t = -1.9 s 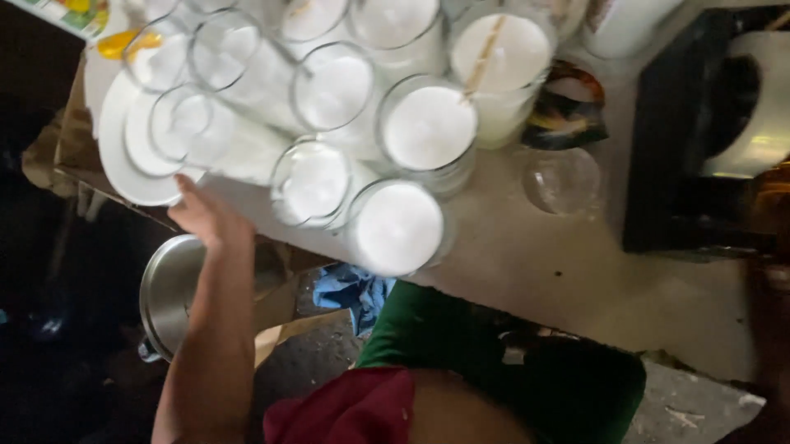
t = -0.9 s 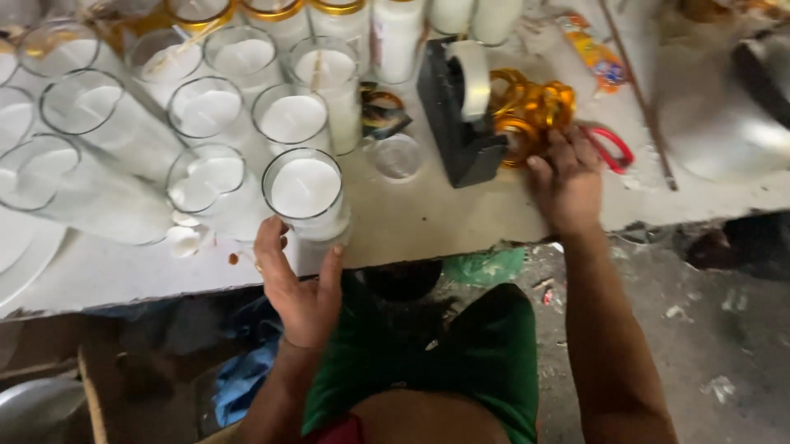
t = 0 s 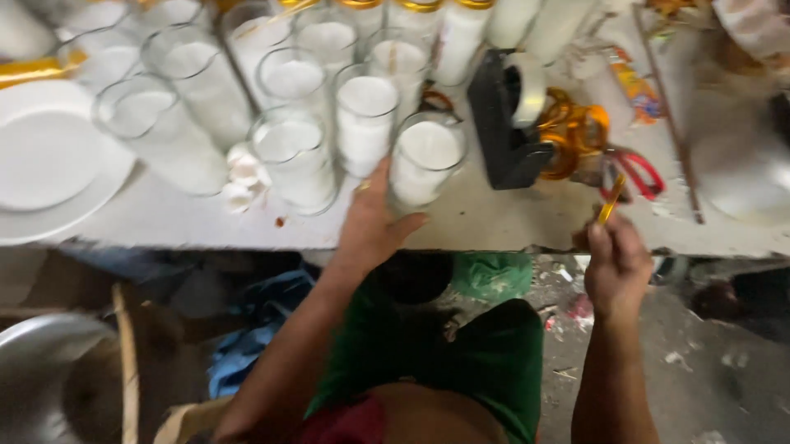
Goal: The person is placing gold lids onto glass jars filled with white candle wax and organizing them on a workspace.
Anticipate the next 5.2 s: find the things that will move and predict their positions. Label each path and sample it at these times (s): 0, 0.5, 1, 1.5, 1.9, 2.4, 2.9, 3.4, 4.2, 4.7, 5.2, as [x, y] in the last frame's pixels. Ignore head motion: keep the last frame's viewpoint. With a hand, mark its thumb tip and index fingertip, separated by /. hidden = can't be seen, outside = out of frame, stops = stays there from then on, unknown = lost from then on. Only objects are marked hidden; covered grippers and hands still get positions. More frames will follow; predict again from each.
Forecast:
glass jar with white candle: [426, 160] [422, 208] [418, 244] [419, 236] [406, 244] [413, 240] [427, 246] [411, 243] [415, 250] [402, 230] [409, 201]
gold-rimmed lid: [611, 201] [573, 234] [469, 233] [431, 220] [423, 239] [480, 156] [430, 242] [495, 171] [475, 176] [493, 227] [489, 190]
left hand: [424, 218]/[389, 156] [418, 254]/[413, 230] [401, 263]/[397, 230] [394, 270]/[394, 225] [391, 253]/[393, 235] [381, 228]/[396, 240] [404, 269]/[406, 242] [387, 252]/[401, 262] [387, 264]/[400, 260] [380, 247]/[389, 230] [397, 226]/[338, 179]
right hand: [598, 228]/[596, 216] [558, 261]/[565, 245] [478, 272]/[463, 262] [457, 268]/[428, 257] [452, 292]/[429, 275] [471, 284]/[443, 269] [458, 274]/[418, 268] [493, 200]/[470, 189] [458, 206]/[478, 219] [493, 254]/[487, 252] [499, 211]/[491, 217]

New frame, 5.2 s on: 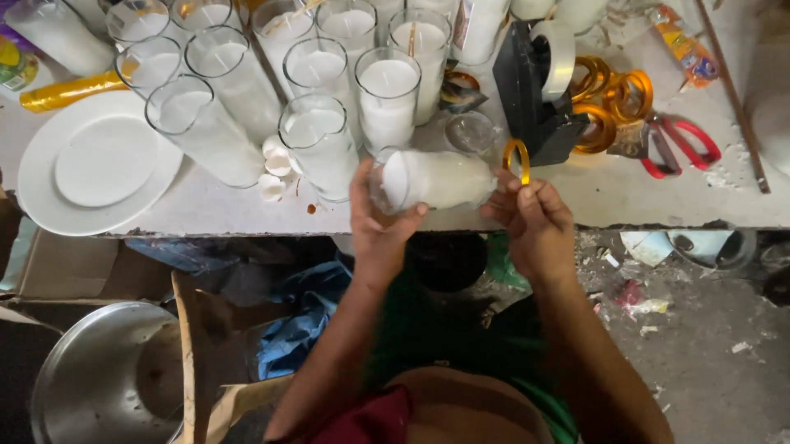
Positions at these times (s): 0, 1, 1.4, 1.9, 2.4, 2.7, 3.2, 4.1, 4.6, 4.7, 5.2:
glass jar with white candle: [434, 180] [417, 207] [406, 216] [404, 219] [412, 222] [407, 211] [400, 219] [394, 221] [393, 225] [393, 224] [404, 219]
gold-rimmed lid: [516, 164] [522, 146] [499, 163] [474, 164] [466, 180] [430, 210] [451, 184] [439, 193] [467, 181] [503, 154] [435, 199]
left hand: [423, 205]/[364, 163] [419, 249]/[362, 220] [409, 246]/[367, 235] [401, 249]/[364, 235] [417, 269]/[367, 226] [409, 266]/[360, 221] [405, 263]/[355, 220] [397, 267]/[361, 240] [378, 251]/[363, 244] [372, 246]/[365, 244] [406, 267]/[360, 226]
right hand: [528, 186]/[520, 193] [516, 180]/[496, 166] [492, 201]/[488, 197] [480, 207]/[452, 193] [480, 218]/[476, 205] [443, 248]/[427, 239] [441, 238]/[426, 225] [451, 226]/[429, 212] [452, 222]/[441, 217] [482, 191]/[472, 187] [446, 235]/[428, 229]

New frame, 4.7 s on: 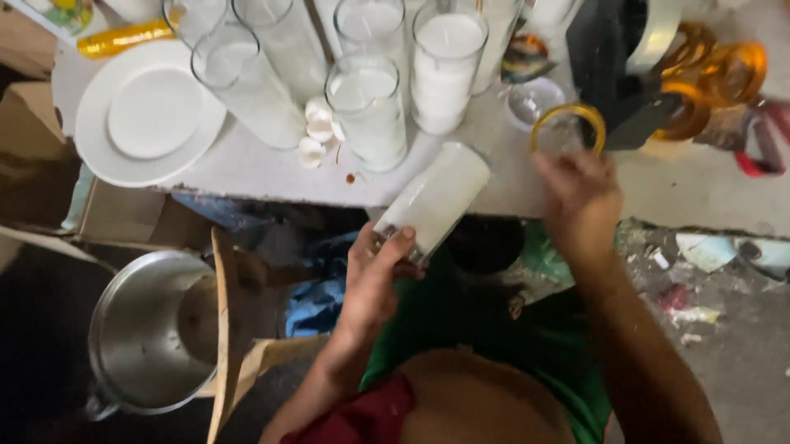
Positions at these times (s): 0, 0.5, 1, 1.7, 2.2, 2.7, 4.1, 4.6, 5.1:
glass jar with white candle: [433, 203] [448, 201] [454, 206] [454, 214] [431, 219] [444, 213] [501, 153] stops
gold-rimmed lid: [568, 134] [485, 182] [470, 206] [472, 207] [548, 137] [549, 152] [510, 142] [510, 131] [510, 131]
black tape dispenser: [622, 69] [622, 69] [622, 69] [622, 69] [622, 69] [622, 69] [622, 69] [622, 69] [647, 99]
left hand: [409, 226]/[401, 222] [444, 252]/[398, 203] [446, 252]/[401, 202] [450, 269]/[398, 214] [390, 241]/[402, 239] [419, 250]/[395, 209] [517, 196]/[501, 108] [496, 207]/[441, 118] [583, 269]/[592, 230]
right hand: [536, 175]/[525, 170] [493, 222]/[473, 214] [452, 253]/[443, 244] [489, 234]/[478, 223] [516, 209]/[494, 188] [540, 185]/[529, 175] [534, 174]/[544, 122] [623, 123]/[742, 67] [611, 155]/[715, 119]

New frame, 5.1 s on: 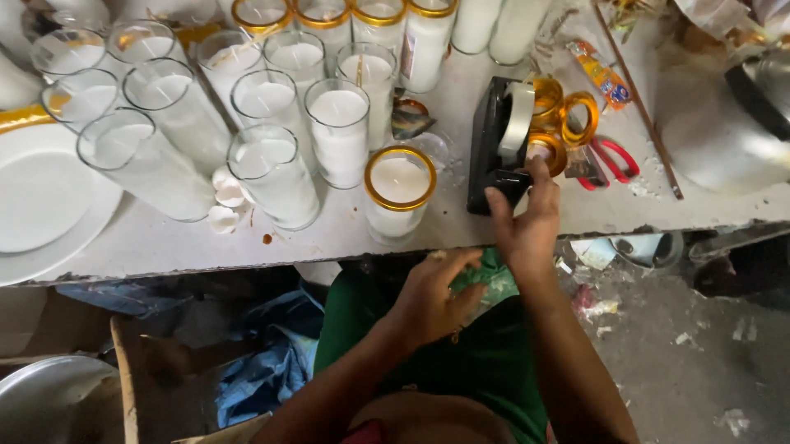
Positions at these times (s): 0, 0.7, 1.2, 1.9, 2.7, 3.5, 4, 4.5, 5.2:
glass jar with white candle: [399, 195] [399, 195] [399, 195] [399, 195] [399, 195] [412, 189] [407, 213] [399, 208] [415, 192]
gold-rimmed lid: [400, 178] [400, 178] [400, 178] [400, 178] [400, 178] [417, 180] [409, 204] [402, 197] [418, 179]
strip of clear tape: hidden [520, 179] [505, 249] [494, 262] [416, 219] [451, 198] [441, 201] [435, 186] hidden
left hand: [484, 284]/[484, 249] [507, 208]/[516, 203] [505, 183]/[520, 201] [458, 240]/[469, 236] [351, 183]/[350, 182] [430, 217]/[441, 165] [427, 273]/[425, 129] [412, 263]/[375, 152] [432, 214]/[388, 150]
right hand: [488, 188]/[548, 153] [527, 201]/[551, 197] [506, 326]/[512, 318] [531, 289]/[542, 278] [481, 255]/[486, 239] [485, 182]/[499, 193] [438, 215]/[424, 123] [449, 187]/[443, 162] [405, 205]/[424, 148]

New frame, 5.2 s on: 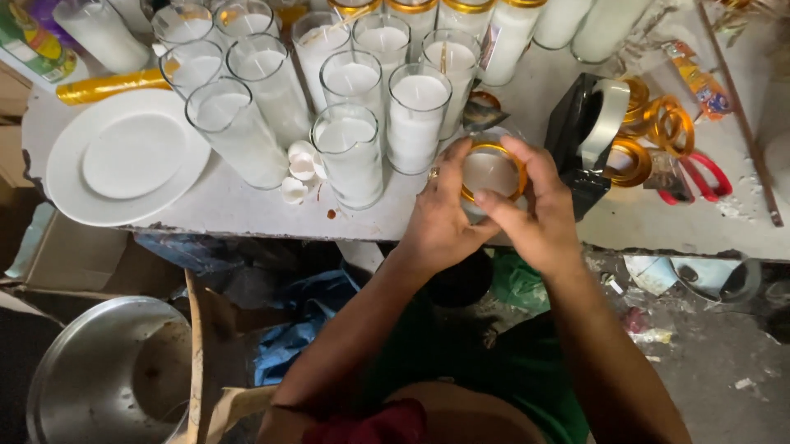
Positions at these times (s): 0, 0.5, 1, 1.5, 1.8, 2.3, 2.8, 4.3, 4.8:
glass jar with white candle: [486, 185] [492, 178] [489, 178] [489, 178] [489, 178] [489, 178] [489, 178] [486, 210] [475, 196]
gold-rimmed lid: [491, 173] [497, 165] [496, 161] [496, 161] [496, 161] [496, 161] [496, 161] [493, 194] [479, 186]
strip of clear tape: hidden hidden hidden [595, 238] [576, 254] [598, 256] [518, 220] [531, 196] [517, 180]
left hand: [502, 210]/[469, 140] [511, 195]/[475, 130] [600, 284]/[600, 249] [570, 189]/[595, 202] [591, 193]/[596, 200] [574, 227]/[579, 226] [453, 194]/[454, 189] [494, 245]/[512, 148] [482, 227]/[456, 151]
right hand: [478, 197]/[505, 141] [482, 205]/[496, 138] [603, 160]/[616, 151] [593, 296]/[625, 303] [560, 317]/[581, 309] [617, 300]/[618, 284] [590, 242]/[607, 235] [522, 199]/[537, 164] [519, 174]/[514, 162]

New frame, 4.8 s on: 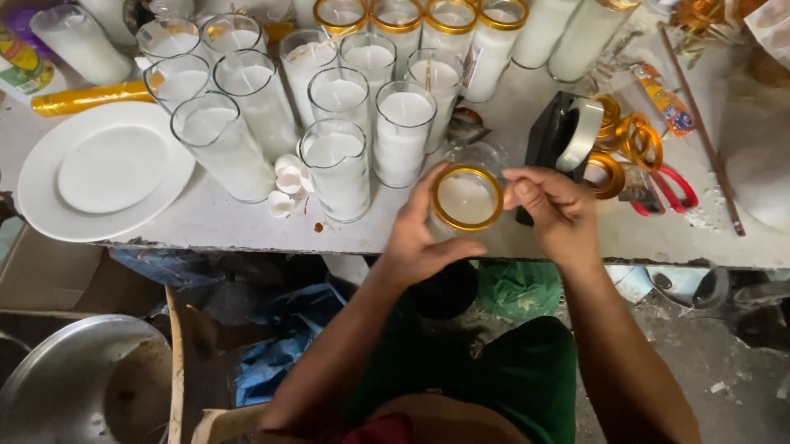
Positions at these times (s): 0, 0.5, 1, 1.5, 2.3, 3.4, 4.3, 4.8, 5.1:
glass jar with white candle: [463, 207] [461, 206] [460, 205] [464, 202] [464, 184] [460, 195] [438, 197] [488, 165] [522, 114]
gold-rimmed lid: [467, 197] [468, 192] [467, 193] [471, 186] [470, 168] [478, 178] [440, 181] [495, 144] [533, 90]
clear plastic lid: [479, 157] [479, 157] [479, 157] [479, 157] [479, 157] [479, 157] [485, 143] [680, 195] [692, 198]
left hand: [470, 237]/[444, 163] [471, 250]/[447, 173] [463, 251]/[443, 192] [467, 239]/[440, 183] [468, 233]/[436, 178] [450, 234]/[431, 169] [456, 236]/[411, 175] [502, 201]/[467, 146] [520, 158]/[494, 115]
right hand: [505, 185]/[501, 173] [509, 180]/[500, 183] [551, 167]/[544, 208] [508, 206]/[507, 221] [502, 207]/[500, 215] [482, 228]/[489, 214] [489, 174]/[490, 160] [688, 195]/[715, 167] [619, 223]/[652, 200]

